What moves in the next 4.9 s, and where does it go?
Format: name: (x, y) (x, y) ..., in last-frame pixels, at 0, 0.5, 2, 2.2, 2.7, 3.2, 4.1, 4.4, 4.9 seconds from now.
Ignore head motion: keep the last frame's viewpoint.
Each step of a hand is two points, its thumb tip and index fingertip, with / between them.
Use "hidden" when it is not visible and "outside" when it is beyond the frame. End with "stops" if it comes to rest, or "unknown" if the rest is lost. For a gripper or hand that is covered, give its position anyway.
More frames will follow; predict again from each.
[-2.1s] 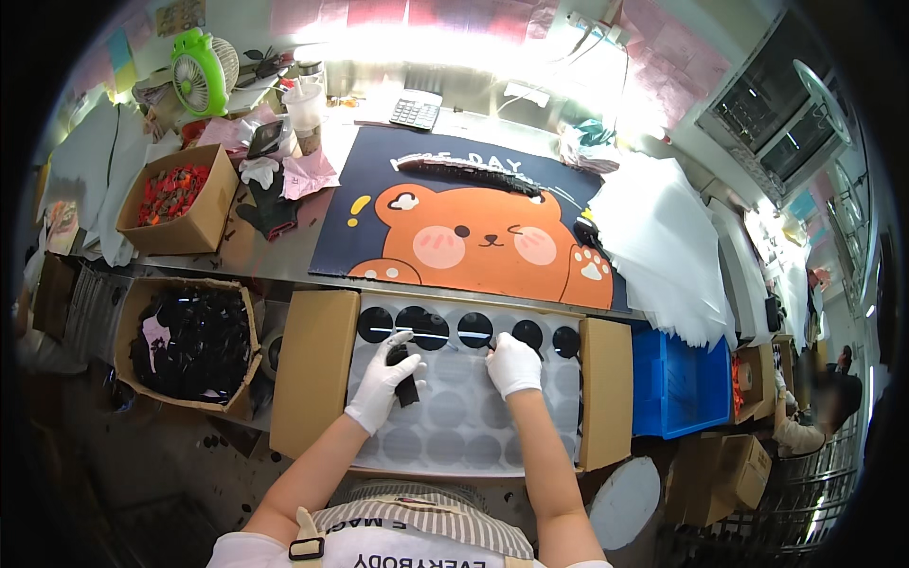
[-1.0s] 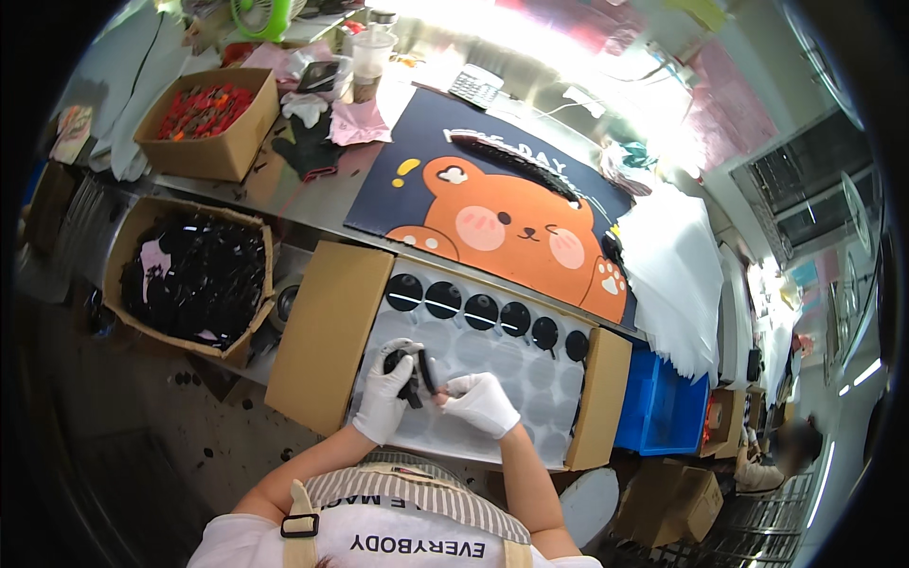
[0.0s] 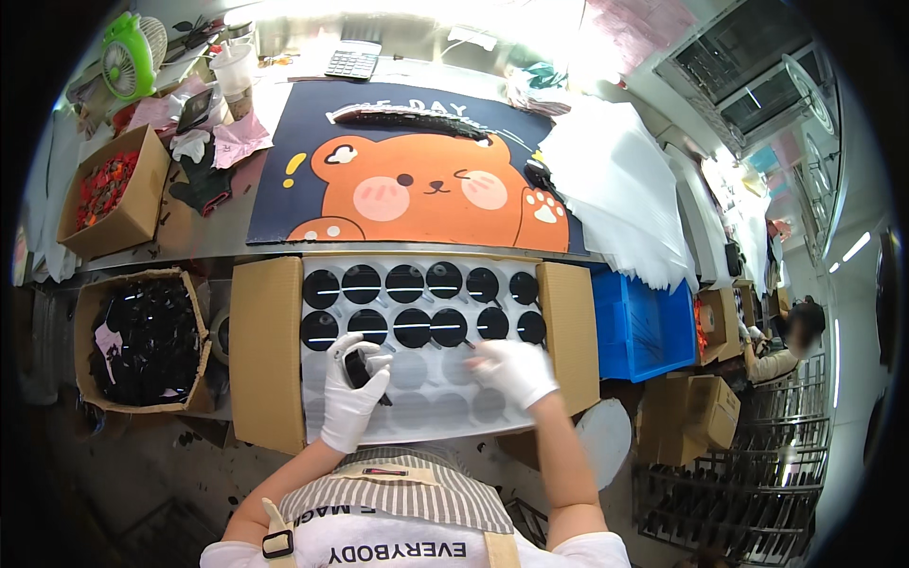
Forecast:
stack of black round lenses: (361, 372) (359, 391) (357, 394) (353, 404) (349, 419) (495, 405) hidden hidden hidden
left hand: (382, 372)/(360, 338) (345, 378)/(347, 367) (371, 387)/(364, 384) (364, 393)/(359, 389) (268, 358)/(262, 334) (381, 431)/(382, 412) (451, 401)/(435, 349) (458, 373)/(438, 327) (394, 381)/(364, 343)
right hand: (472, 366)/(477, 356) (388, 409)/(390, 401) (380, 426)/(379, 417) (375, 431)/(379, 428) (365, 437)/(379, 438) (512, 420)/(518, 424) (509, 396)/(512, 391) (525, 369)/(527, 364) (568, 205)/(574, 198)

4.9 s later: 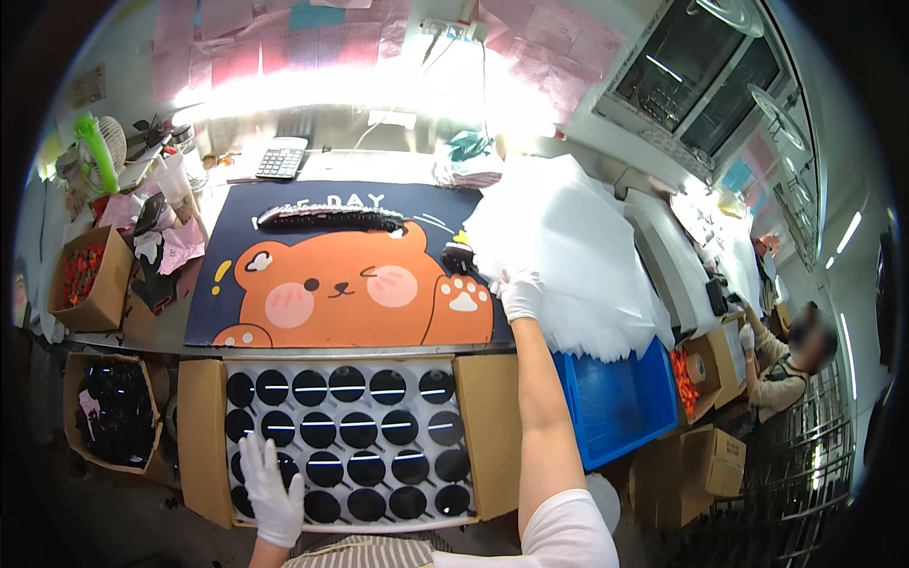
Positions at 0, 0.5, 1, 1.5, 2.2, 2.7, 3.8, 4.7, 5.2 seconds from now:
stack of black round lenses: (331, 219) (331, 219) (331, 219) (331, 219) (331, 219) (331, 219) (284, 249) (372, 308) (264, 414)
white foam sheet: (561, 256) (557, 252) (508, 275) (356, 430) (342, 441) (341, 445) (347, 438) stops
left hand: (300, 476)/(267, 441) (289, 490)/(264, 459) (314, 477)/(309, 447) (278, 442)/(261, 401) (332, 492)/(313, 449) (298, 478)/(281, 429) (300, 273)/(297, 250) (308, 457)/(298, 417) (288, 445)/(236, 379)
right hand: (498, 280)/(506, 271) (491, 267)/(496, 266) (458, 345)/(456, 349) (414, 456)/(420, 425) (378, 456)/(382, 416) (403, 441)/(402, 403) (272, 257)/(280, 244) (388, 288)/(389, 299) (304, 388)/(301, 399)

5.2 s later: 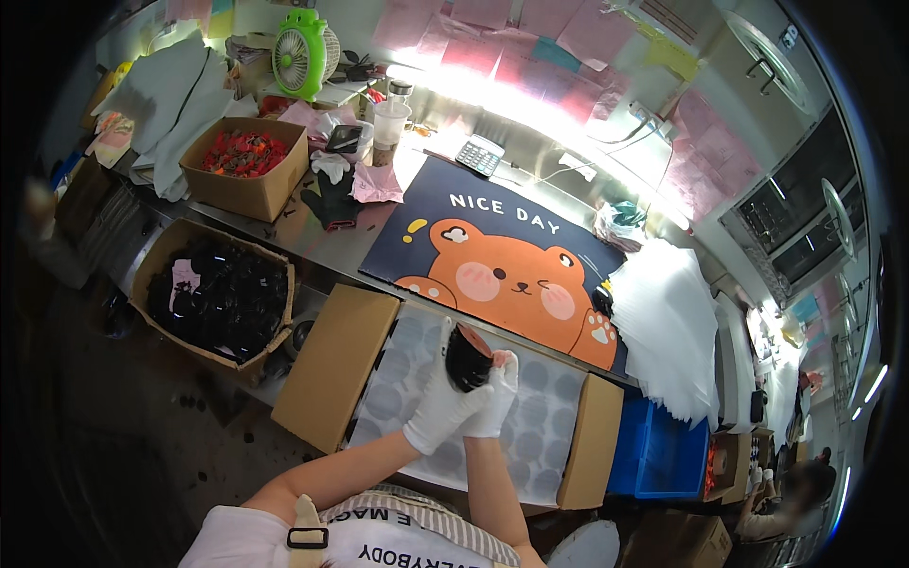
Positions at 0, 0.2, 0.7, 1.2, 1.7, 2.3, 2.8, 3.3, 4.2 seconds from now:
stack of black round lenses: (467, 358) (440, 357) (397, 401) (391, 399) (418, 358) (442, 383) (428, 400) (383, 412) (418, 411)
left hand: (495, 388)/(453, 321) (463, 370)/(437, 327) (414, 393)/(411, 375) (401, 394)/(403, 379) (423, 345)/(420, 330) (451, 384)/(443, 354) (434, 391)/(437, 378) (387, 400)/(394, 394) (423, 402)/(425, 393)
right hand: (504, 350)/(491, 358) (471, 371)/(464, 370) (443, 411)/(447, 413) (507, 374)/(515, 378) (497, 390)/(508, 395) (500, 390)/(504, 387) (442, 429)/(446, 425) (470, 402)/(478, 403) (432, 446)/(436, 449)

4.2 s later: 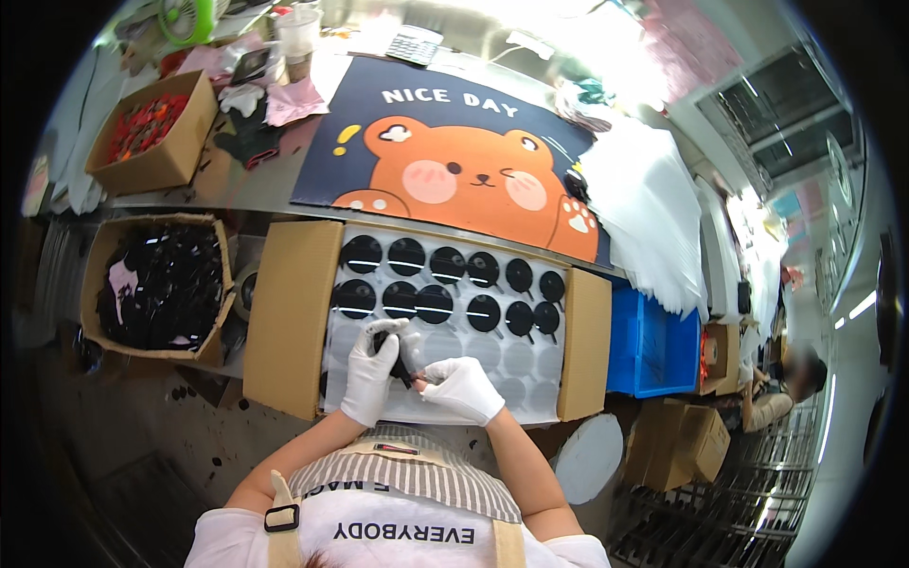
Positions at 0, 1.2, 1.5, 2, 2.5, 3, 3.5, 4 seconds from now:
stack of black round lenses: (389, 354) (356, 345) (370, 350) (393, 358) (368, 388) (521, 395) hidden hidden
left hand: (393, 337)/(393, 326) (362, 353)/(371, 318) (421, 344)/(430, 313) (417, 353)/(410, 350) (300, 303)/(293, 273) (396, 403)/(404, 367) (389, 413)/(394, 381) (374, 407)/(374, 390)
right hand: (415, 383)/(421, 384) (487, 372)/(497, 373) (501, 369)/(509, 372) (408, 394)/(407, 387) (390, 411)/(398, 410) (538, 414)/(542, 414) (586, 347)/(588, 342) (590, 211)/(594, 206)

